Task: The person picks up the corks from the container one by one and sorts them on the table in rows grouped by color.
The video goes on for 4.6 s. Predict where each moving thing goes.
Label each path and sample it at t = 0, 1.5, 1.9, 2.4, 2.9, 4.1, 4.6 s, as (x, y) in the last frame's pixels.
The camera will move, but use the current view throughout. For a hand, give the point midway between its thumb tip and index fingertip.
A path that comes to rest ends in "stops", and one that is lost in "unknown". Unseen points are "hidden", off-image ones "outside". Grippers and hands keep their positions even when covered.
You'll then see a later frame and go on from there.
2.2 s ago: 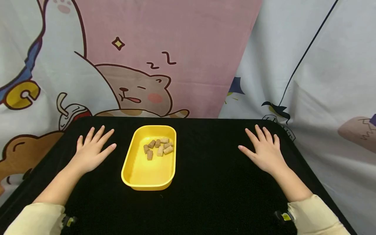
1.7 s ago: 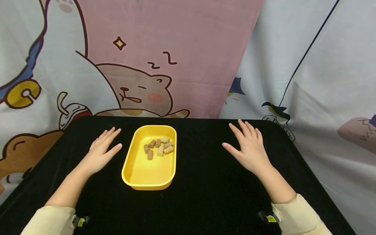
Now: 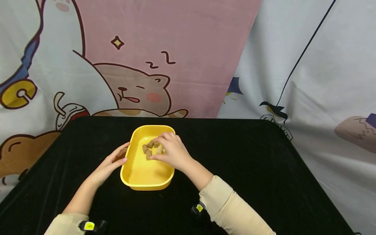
brown cork: (149, 155) (149, 155) (149, 154) (148, 152) (149, 147) (171, 135) (183, 135)
right hand: (154, 152) (152, 156) (152, 156) (151, 153) (152, 150) (176, 137) (188, 135)

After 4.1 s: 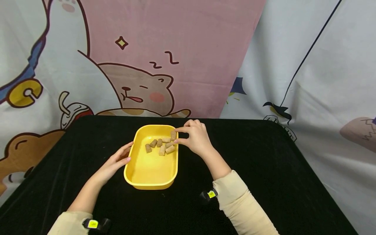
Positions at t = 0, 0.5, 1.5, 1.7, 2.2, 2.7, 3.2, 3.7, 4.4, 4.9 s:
brown cork: (174, 135) (186, 135) (194, 144) stops
right hand: (179, 137) (191, 135) (199, 144) (199, 146) (199, 147) (196, 143) (184, 139) (165, 140) (156, 143) (152, 146)

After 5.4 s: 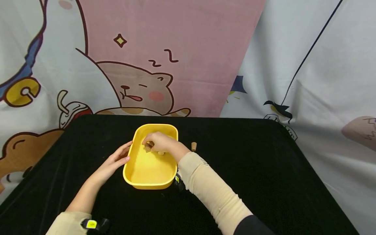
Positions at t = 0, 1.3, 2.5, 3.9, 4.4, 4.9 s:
brown cork: (147, 148) (146, 150) (151, 135) (191, 128) (202, 132) (205, 140)
right hand: (151, 148) (149, 151) (156, 136) (195, 131) (206, 135) (208, 141)

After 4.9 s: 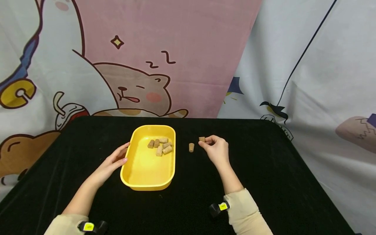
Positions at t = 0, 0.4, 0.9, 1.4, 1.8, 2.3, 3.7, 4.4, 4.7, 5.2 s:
right hand: (206, 142) (206, 146) (205, 148) (205, 148) (204, 148) (205, 147) (171, 136) (161, 141) stops

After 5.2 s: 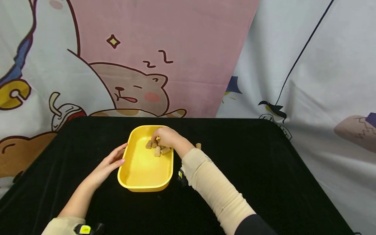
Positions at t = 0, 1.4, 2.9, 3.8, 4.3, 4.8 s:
brown cork: (154, 144) (154, 146) (152, 136) (170, 134) (184, 135) (198, 136)
right hand: (160, 143) (160, 145) (157, 137) (175, 136) (189, 137) (204, 139)

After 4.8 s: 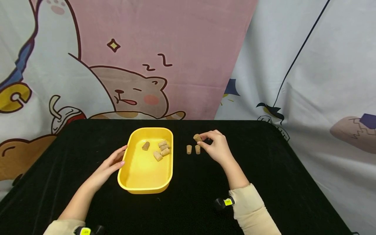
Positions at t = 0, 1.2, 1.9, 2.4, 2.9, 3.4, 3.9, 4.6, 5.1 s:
brown cork: (197, 138) (206, 149) stops
right hand: (203, 140) (211, 150) (212, 150) (213, 147) (205, 138) (181, 137) (161, 140) (151, 142) (149, 144)

